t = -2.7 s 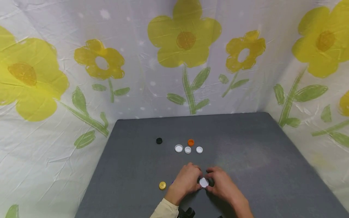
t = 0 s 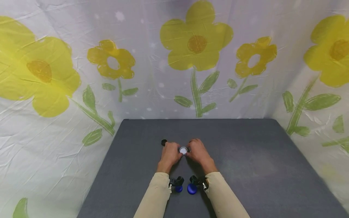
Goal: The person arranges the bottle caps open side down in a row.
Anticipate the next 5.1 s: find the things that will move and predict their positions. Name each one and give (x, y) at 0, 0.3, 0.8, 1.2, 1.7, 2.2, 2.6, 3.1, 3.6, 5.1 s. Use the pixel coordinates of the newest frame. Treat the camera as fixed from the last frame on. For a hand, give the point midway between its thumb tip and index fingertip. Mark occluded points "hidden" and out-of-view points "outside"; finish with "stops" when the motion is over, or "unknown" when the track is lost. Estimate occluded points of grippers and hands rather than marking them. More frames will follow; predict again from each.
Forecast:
wide translucent white bottle cap: (183, 150) (183, 149) (184, 148) (186, 148) (187, 151) (189, 156) (191, 156) (191, 153) (190, 151) (173, 159)
left hand: (178, 152) (178, 150) (179, 148) (181, 148) (182, 152) (184, 157) (186, 157) (187, 153) (185, 151) (169, 160)
right hand: (183, 150) (183, 150) (184, 148) (185, 148) (187, 152) (188, 156) (189, 157) (190, 154) (190, 151) (172, 160)

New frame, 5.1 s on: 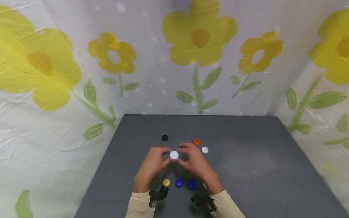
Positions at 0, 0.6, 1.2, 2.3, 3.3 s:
wide translucent white bottle cap: (174, 155) (168, 162) (166, 167) (167, 168) hidden
left hand: (169, 156) (163, 163) (161, 168) (180, 144) (189, 147)
right hand: (173, 156) (167, 162) (165, 167) (189, 144) (195, 149)

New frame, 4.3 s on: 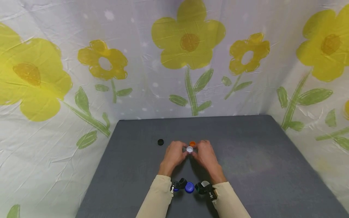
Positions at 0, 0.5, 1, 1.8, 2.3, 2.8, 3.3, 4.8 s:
small white bottle cap: (190, 149) (188, 150) (186, 153) (184, 150) (184, 152) (182, 150) (177, 155) (175, 170)
left hand: (185, 150) (184, 150) (182, 153) (181, 151) (179, 151) (177, 150) (173, 156) (170, 166)
right hand: (189, 151) (186, 150) (184, 153) (184, 150) (182, 152) (180, 151) (175, 156) (174, 168)

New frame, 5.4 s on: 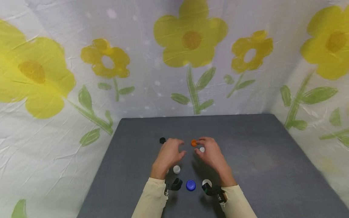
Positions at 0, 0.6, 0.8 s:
left hand: (182, 147) (196, 148) (196, 150)
right hand: (192, 147) (202, 144) (203, 145)

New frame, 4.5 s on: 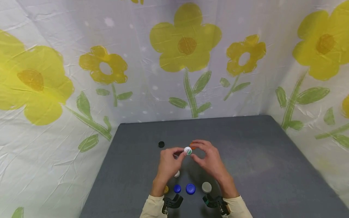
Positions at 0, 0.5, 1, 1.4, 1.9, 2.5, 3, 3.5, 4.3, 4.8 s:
white bottle cap with green logo: (188, 151) (188, 152) (189, 157) (189, 166) (189, 170) stops
left hand: (183, 152) (183, 152) (185, 157) (184, 166) (184, 170) (183, 165) (183, 148) (187, 143) stops
right hand: (188, 151) (186, 153) (187, 158) (187, 166) (187, 170) (189, 167) (193, 150) (193, 143) stops

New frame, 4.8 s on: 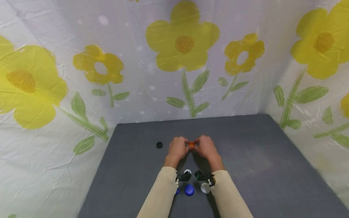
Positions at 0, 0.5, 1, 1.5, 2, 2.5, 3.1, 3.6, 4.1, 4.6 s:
orange bottle cap: (191, 145) (190, 144) (190, 147) (189, 152) (190, 151) (188, 149) (188, 151) (192, 150) (199, 158) (202, 167)
left hand: (187, 145) (186, 144) (185, 147) (184, 152) (185, 151) (183, 149) (183, 151) (186, 150) (194, 158) (197, 166)
right hand: (190, 145) (189, 145) (187, 148) (186, 153) (189, 153) (190, 148) (187, 151) (190, 151) (197, 158) (200, 168)

